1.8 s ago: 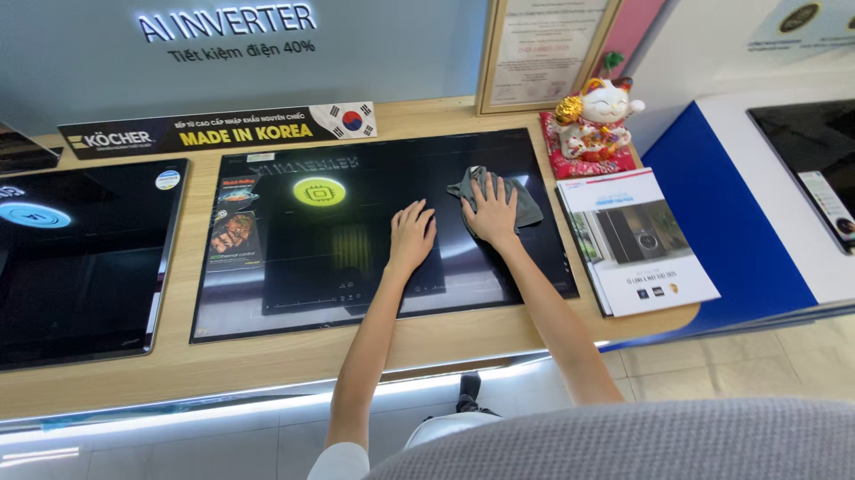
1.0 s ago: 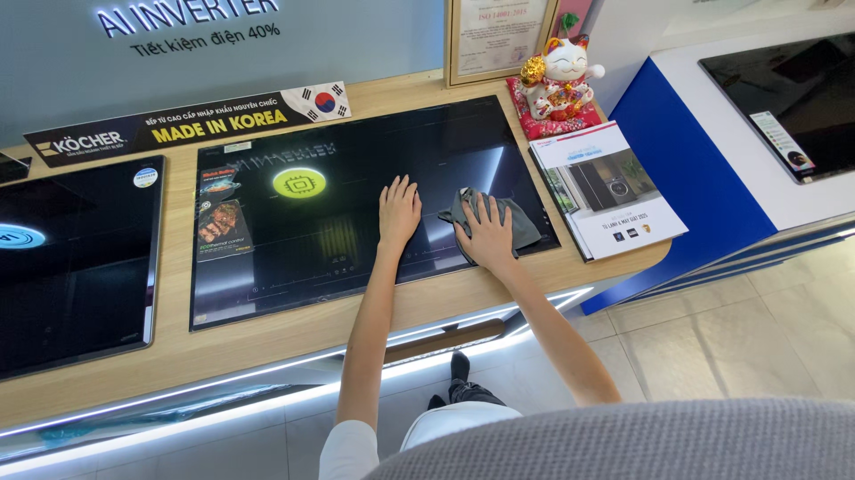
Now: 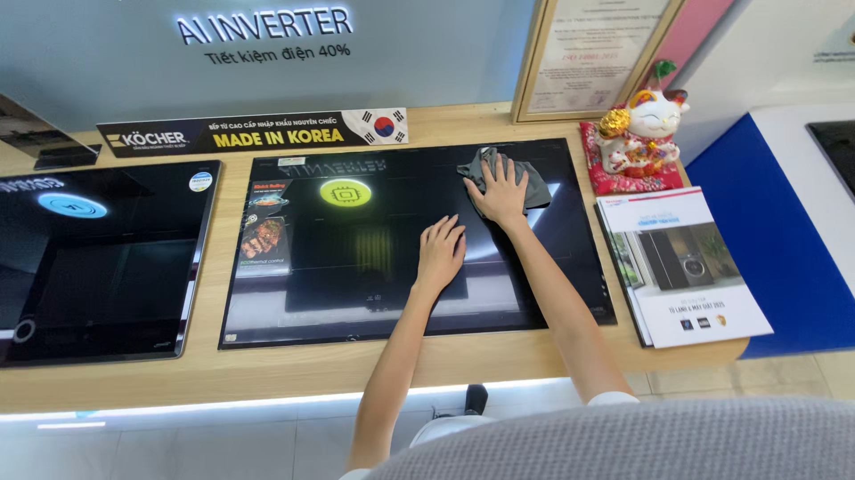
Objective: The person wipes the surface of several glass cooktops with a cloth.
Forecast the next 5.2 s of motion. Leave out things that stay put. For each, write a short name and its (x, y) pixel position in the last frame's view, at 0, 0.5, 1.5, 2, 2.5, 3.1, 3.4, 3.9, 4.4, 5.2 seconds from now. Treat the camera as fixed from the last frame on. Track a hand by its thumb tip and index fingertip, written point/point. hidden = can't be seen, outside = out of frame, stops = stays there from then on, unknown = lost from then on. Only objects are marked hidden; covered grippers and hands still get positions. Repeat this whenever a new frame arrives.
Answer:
gray cleaning cloth: (504, 183) (563, 305) outside outside outside outside outside outside outside outside
left hand: (462, 240)/(462, 228) (519, 270)/(518, 254) outside outside outside outside outside outside outside outside
right hand: (469, 183)/(485, 160) (538, 296)/(550, 276) outside outside outside outside outside outside (822, 144)/(819, 124) outside

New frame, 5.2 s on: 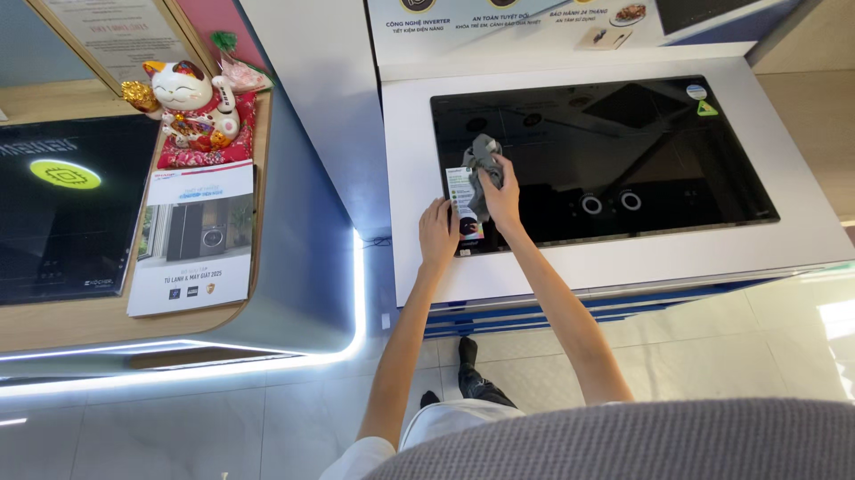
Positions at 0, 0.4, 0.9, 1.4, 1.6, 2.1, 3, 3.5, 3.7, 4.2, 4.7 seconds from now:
gray cleaning cloth: (482, 173) (476, 199) (453, 122) (462, 154) (471, 189) (481, 232) (455, 119) (460, 141) (464, 163) (482, 224) (471, 136)
right hand: (478, 176)/(489, 160) (462, 210)/(468, 180) (443, 127)/(446, 96) (441, 164)/(442, 141) (453, 195)/(462, 166) (461, 238)/(463, 211) (437, 121)/(441, 103) (443, 142)/(447, 124) (448, 165)/(454, 147) (464, 229)/(469, 207) (453, 138)/(459, 118)

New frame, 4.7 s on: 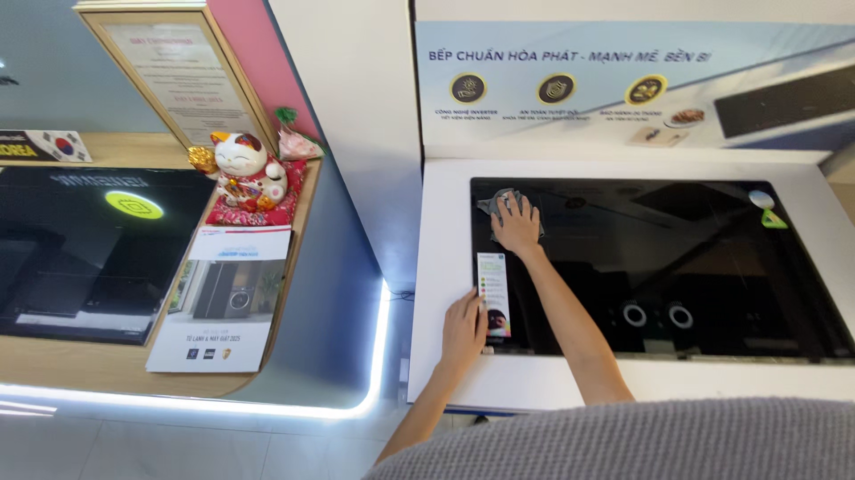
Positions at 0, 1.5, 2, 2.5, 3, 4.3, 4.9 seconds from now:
gray cleaning cloth: (510, 215) (537, 292) (533, 221) (532, 220) (550, 281) (543, 208) (561, 299)
left hand: (484, 312)/(480, 300) (508, 297)/(504, 280) (507, 303)/(504, 285) (505, 301)/(504, 290) (503, 299)/(501, 287) (527, 295)/(526, 286) (533, 302)/(530, 293)
right hand: (492, 215)/(499, 195) (520, 295)/(528, 272) (515, 223)/(524, 202) (512, 220)/(522, 200) (531, 285)/(543, 262) (522, 208)/(532, 188) (542, 301)/(553, 278)

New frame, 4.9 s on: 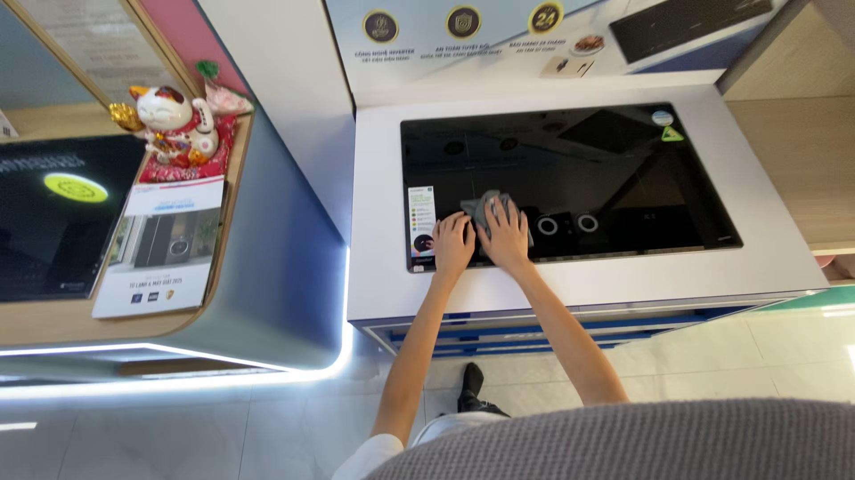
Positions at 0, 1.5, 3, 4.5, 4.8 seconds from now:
gray cleaning cloth: (497, 223) (502, 155) (521, 138) (540, 143) (539, 137)
left hand: (469, 225)/(466, 218) (469, 224)/(467, 214) (516, 232)/(499, 220) (535, 219)/(521, 208) (532, 218)/(517, 206)
right hand: (480, 226)/(489, 204) (483, 157)/(492, 138) (504, 139)/(511, 121) (523, 142)/(530, 123) (523, 138)/(530, 120)

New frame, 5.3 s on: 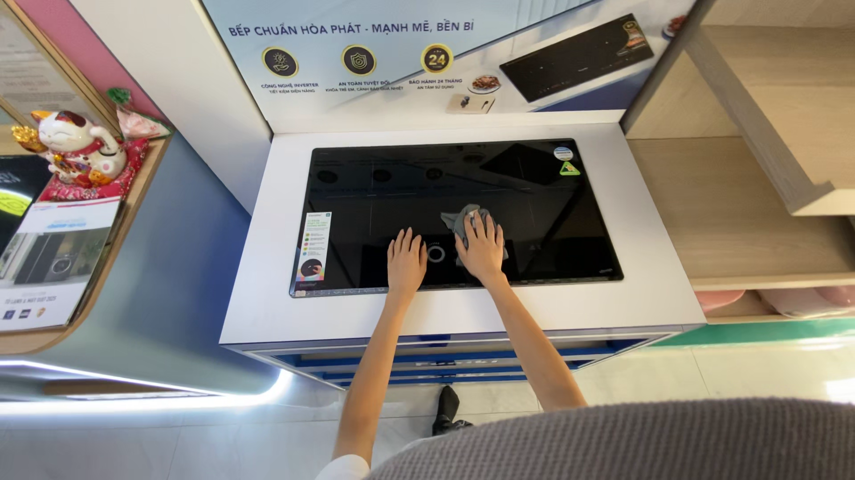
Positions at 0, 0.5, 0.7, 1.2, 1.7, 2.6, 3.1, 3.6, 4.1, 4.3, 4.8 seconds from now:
gray cleaning cloth: (474, 233) (486, 250) (488, 219) (486, 167) (495, 190) (515, 203) (512, 162) (522, 196) (554, 258) (554, 255) (536, 164)
left hand: (424, 247)/(418, 237) (468, 264)/(459, 247) (471, 264)/(461, 246) (469, 259)/(460, 241) (467, 252)/(460, 239) (495, 245)/(490, 228) (494, 244)/(488, 227) (494, 242)/(489, 226) (489, 246)/(484, 232) (490, 247)/(484, 232) (499, 234)/(491, 220)
right hand: (458, 238)/(468, 218) (469, 253)/(477, 230) (469, 220)/(479, 199) (467, 165)/(477, 147) (477, 192)/(488, 173) (497, 202)/(509, 184) (494, 158)/(506, 141) (504, 196)/(517, 176) (540, 264)/(534, 242) (527, 260)/(531, 240) (512, 164)/(515, 149)

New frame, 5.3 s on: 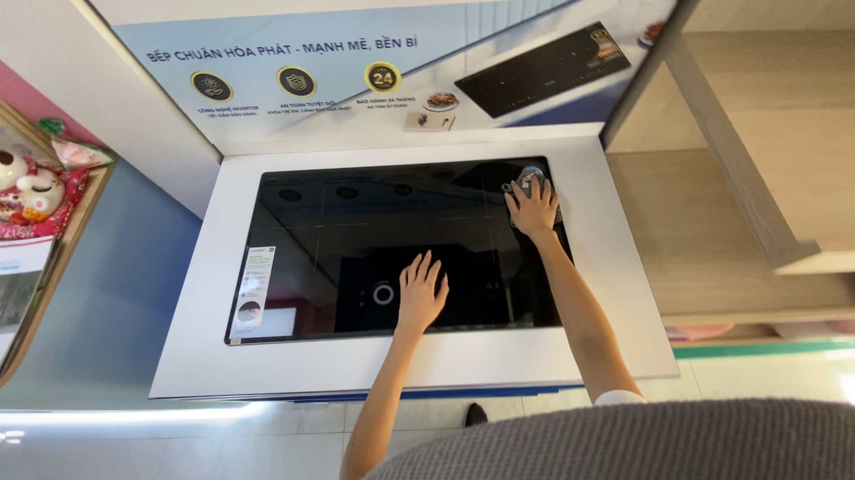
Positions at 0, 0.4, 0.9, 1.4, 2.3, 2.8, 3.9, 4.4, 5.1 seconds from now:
gray cleaning cloth: (532, 197) (535, 282) (541, 292) (531, 220) (536, 216) (547, 302) (537, 216) (542, 285) (513, 186)
left hand: (444, 278)/(437, 261) (457, 288)/(455, 278) (525, 270)/(526, 264) (495, 271)/(487, 253) (490, 271)/(481, 250) (486, 273)/(478, 255) (488, 269)/(480, 250) (485, 271)/(478, 253) (491, 276)/(484, 258)
right hand: (505, 195)/(512, 178) (515, 281)/(536, 254) (532, 291)/(540, 271) (507, 221)/(517, 202) (513, 215)/(524, 194) (522, 303)/(535, 280) (513, 214)/(526, 194) (516, 286)/(529, 263) (488, 186)/(498, 167)

